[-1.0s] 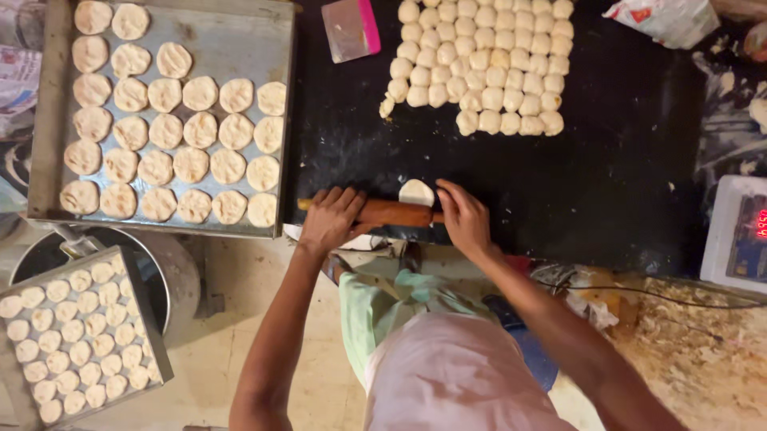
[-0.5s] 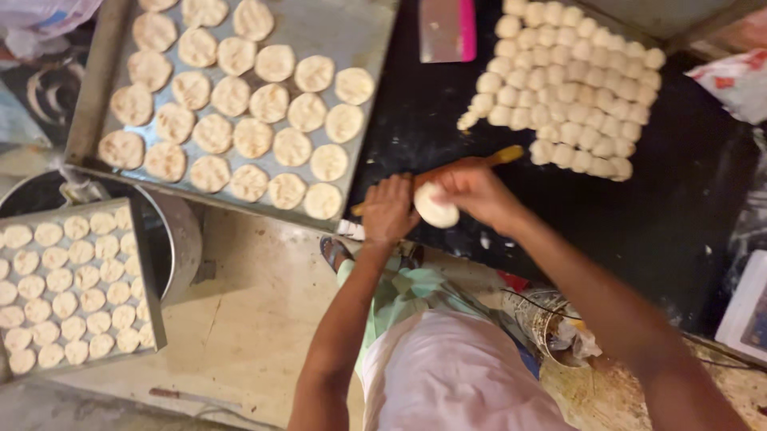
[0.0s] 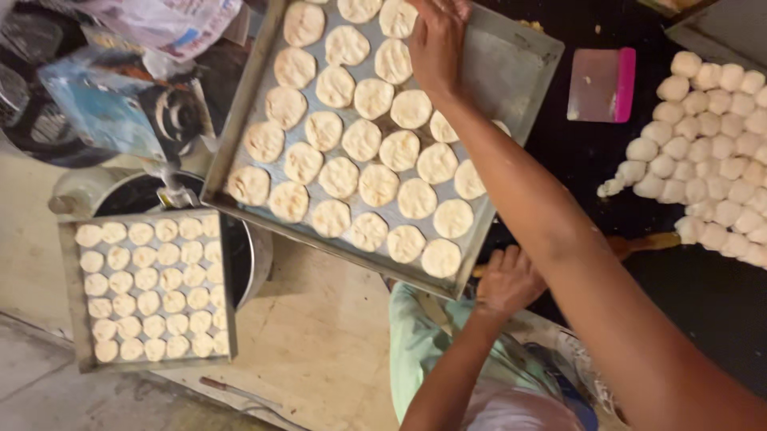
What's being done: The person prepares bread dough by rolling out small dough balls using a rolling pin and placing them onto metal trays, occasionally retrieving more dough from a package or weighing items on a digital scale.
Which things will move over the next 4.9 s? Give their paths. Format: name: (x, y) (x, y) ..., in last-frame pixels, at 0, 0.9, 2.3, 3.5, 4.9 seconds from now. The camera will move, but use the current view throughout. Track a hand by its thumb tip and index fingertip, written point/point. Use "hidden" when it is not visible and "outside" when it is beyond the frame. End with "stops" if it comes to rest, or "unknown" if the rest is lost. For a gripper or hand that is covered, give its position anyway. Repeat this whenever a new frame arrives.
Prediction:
wooden rolling pin: (578, 255) (572, 256) (608, 276) (581, 262) (561, 248)
piece of dough: (399, 17) (418, 20) stops
piece of dough: (689, 229) (700, 248) (633, 298) (438, 76) (458, 81)
piece of dough: (713, 236) (713, 236) (713, 236) (713, 236) (626, 254)
left hand: (543, 266)/(532, 252) (558, 274)/(540, 245) (598, 300)/(580, 252) (559, 277)/(544, 249) (551, 265)/(523, 239)
right hand: (415, 20)/outside (703, 265)/(707, 251) (679, 268)/(676, 262) (436, 75)/(447, 36) (628, 273)/(627, 256)

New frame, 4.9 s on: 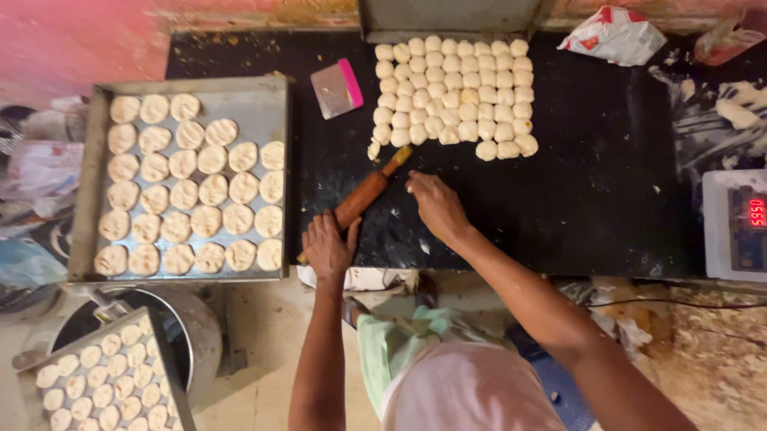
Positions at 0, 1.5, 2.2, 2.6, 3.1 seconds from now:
wooden rolling pin: (357, 201) (390, 215) (377, 203) (386, 202) (390, 204)
piece of dough: (412, 183) (419, 205) (316, 181) (222, 105) (218, 93)
left hand: (355, 216)/(326, 208) (383, 229)/(366, 192) (372, 221)/(349, 204) (372, 219)/(357, 209) (380, 220)/(362, 204)
right hand: (416, 195)/(404, 183) (435, 186)/(436, 188) (322, 177)/(320, 174) (238, 95)/(226, 90) (351, 129)/(355, 138)

